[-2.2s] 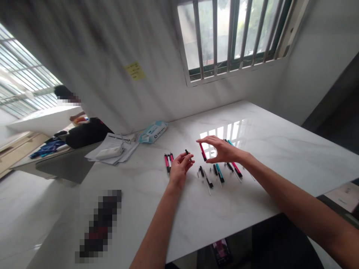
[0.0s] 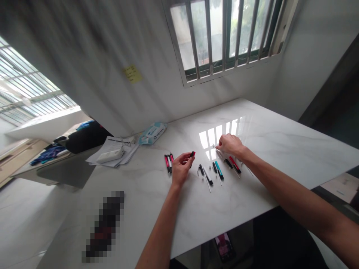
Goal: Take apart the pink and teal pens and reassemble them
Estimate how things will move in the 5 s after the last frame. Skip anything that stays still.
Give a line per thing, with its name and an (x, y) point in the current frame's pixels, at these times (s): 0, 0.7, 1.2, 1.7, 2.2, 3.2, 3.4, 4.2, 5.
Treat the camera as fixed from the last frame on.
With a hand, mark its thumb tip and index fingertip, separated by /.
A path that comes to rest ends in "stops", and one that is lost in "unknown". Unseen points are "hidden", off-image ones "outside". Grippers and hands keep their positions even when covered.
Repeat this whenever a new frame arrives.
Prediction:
black pen grip section: (185, 161) (185, 162) (185, 162) (188, 162) (188, 163) (187, 162) (187, 163) (190, 162) (202, 139)
thin pen refill: (219, 152) (217, 147) (216, 143) (207, 135) (201, 147) (199, 150) (201, 151) (202, 155) (199, 150)
right hand: (218, 147)/(221, 147) (219, 145)/(221, 144) (219, 140)/(220, 142) (206, 136)/(206, 135) (200, 151)/(198, 148) (209, 146)/(204, 144) (210, 149)/(204, 145) (207, 155)/(201, 154) (206, 141)/(200, 140)

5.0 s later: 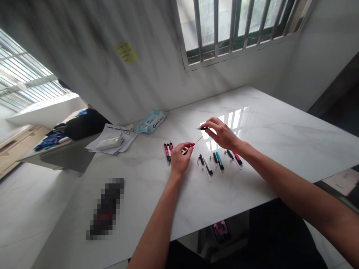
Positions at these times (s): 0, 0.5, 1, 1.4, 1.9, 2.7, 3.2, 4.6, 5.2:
black pen grip section: (203, 129) (207, 131) (205, 134) (200, 141) (198, 145) (199, 144) (198, 145) (196, 146) (197, 151)
left hand: (192, 147)/(194, 145) (187, 147)/(188, 145) (187, 147)/(189, 145) (192, 148)/(194, 146) (194, 149)/(196, 147) (193, 150)/(197, 146) (193, 150)/(198, 145) (188, 145)/(191, 142) (180, 144)/(183, 140)
right hand: (206, 130)/(200, 129) (206, 134)/(206, 130) (204, 136)/(205, 133) (201, 143)/(201, 140) (202, 144)/(201, 141) (203, 144)/(202, 143) (202, 145)/(202, 144) (198, 143)/(200, 145) (198, 153)/(198, 151)

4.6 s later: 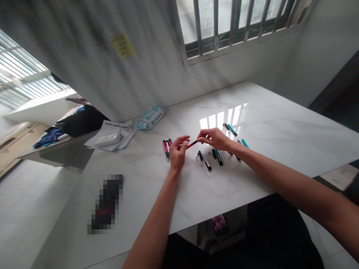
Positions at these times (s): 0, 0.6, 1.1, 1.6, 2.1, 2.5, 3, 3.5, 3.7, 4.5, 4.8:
pink pen barrel: (190, 146) (187, 150) (186, 143) (178, 146) (167, 154) (170, 149) stops
black pen grip section: (195, 142) (196, 147) (197, 142) (186, 147) (176, 156) (177, 157) (177, 157) hidden hidden hidden hidden
black pen grip section: (200, 155) (200, 155) (200, 155) (200, 155) (200, 155) (200, 155) (200, 152) (184, 153) (176, 151) (183, 152) (183, 152)
left hand: (187, 141)/(190, 138) (179, 141)/(182, 136) (163, 147)/(163, 144) (167, 154)/(165, 152) (164, 156)/(164, 152) (172, 153)/(174, 149) (171, 151)/(174, 149) (191, 157)/(191, 151) (183, 150)/(182, 146) (190, 154)/(189, 152) (190, 153)/(189, 151)
right hand: (197, 139)/(199, 141) (196, 149)/(197, 148) (201, 144)/(200, 144) (187, 149)/(184, 145) (177, 155)/(177, 150) (200, 157)/(191, 145) (201, 159)/(195, 151) (185, 165)/(178, 156) (193, 159)/(189, 150) (191, 150)/(192, 148) (190, 151)/(190, 148)

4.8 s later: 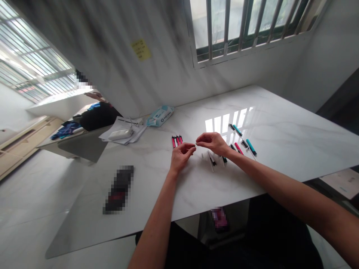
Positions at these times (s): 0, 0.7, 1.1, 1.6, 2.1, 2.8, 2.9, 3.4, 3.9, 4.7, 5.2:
white pen barrel: (212, 159) (212, 159) (212, 159) (212, 159) (212, 159) (212, 159) (212, 159) (212, 159) (197, 151) (190, 147) (193, 149)
black pen grip section: (190, 148) (191, 148) (191, 148) (193, 150) (192, 149) (191, 147) (190, 146) (185, 142) (191, 145) (184, 142) (190, 145)
left hand: (196, 148)/(195, 147) (198, 149)/(194, 148) (198, 149)/(194, 148) (199, 150)/(195, 149) (199, 150)/(195, 148) (197, 149)/(194, 146) (195, 147)/(193, 144) (191, 144)/(190, 144) (196, 148)/(197, 147) (189, 143)/(190, 143) (196, 148)/(195, 145)
right hand: (197, 145)/(197, 143) (196, 147)/(195, 146) (196, 148)/(195, 147) (198, 146)/(199, 149) (199, 148)/(199, 148) (198, 146)/(200, 150) (198, 146)/(199, 149) (216, 169)/(200, 148) (200, 159)/(189, 142) (205, 160)/(205, 160) (201, 143)/(201, 141)

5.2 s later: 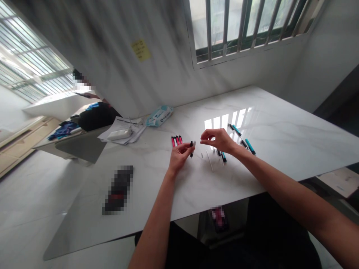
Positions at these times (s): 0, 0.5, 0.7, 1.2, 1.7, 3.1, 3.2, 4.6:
white pen barrel: (193, 149) (192, 147) (193, 147) (193, 148) (184, 145) (190, 146) (190, 147) (185, 146)
thin pen refill: (210, 161) (210, 161) (210, 161) (210, 161) (211, 162) (206, 132) (204, 133) (188, 130)
left hand: (196, 148)/(195, 145) (197, 149)/(197, 147) (197, 150)/(196, 147) (198, 151)/(197, 148) (185, 143)/(184, 140) (194, 148)/(193, 145) (195, 148)/(194, 145) (187, 144)/(185, 140)
right hand: (200, 143)/(201, 141) (200, 142)/(199, 142) (200, 142)/(199, 142) (200, 146)/(198, 145) (209, 159)/(207, 161) (205, 130)/(201, 132) (204, 131)/(201, 134) (207, 150)/(205, 153)

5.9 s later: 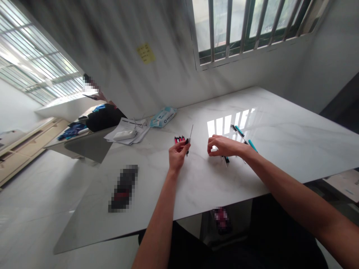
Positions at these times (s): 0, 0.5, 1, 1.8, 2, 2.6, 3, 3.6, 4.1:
black pen grip section: hidden hidden hidden (197, 146) (204, 133) (207, 131) (206, 134) (200, 144) (200, 142)
thin pen refill: (191, 132) (200, 137) (201, 138) (204, 140) (200, 140) (193, 138) (196, 140) hidden hidden
left hand: (191, 144)/(189, 141) (194, 147)/(193, 144) (195, 148)/(194, 145) (201, 149)/(200, 147) (196, 147)/(195, 147) (186, 146)/(186, 143) (188, 147)/(189, 144) (193, 148)/(194, 146) (194, 148)/(193, 145)
right hand: (210, 154)/(210, 155) (210, 129)/(211, 127) (208, 132)/(208, 127) (199, 149)/(198, 146) (208, 133)/(207, 131) (210, 133)/(208, 130) (209, 136)/(206, 134) (203, 144)/(200, 142) (205, 143)/(204, 141)

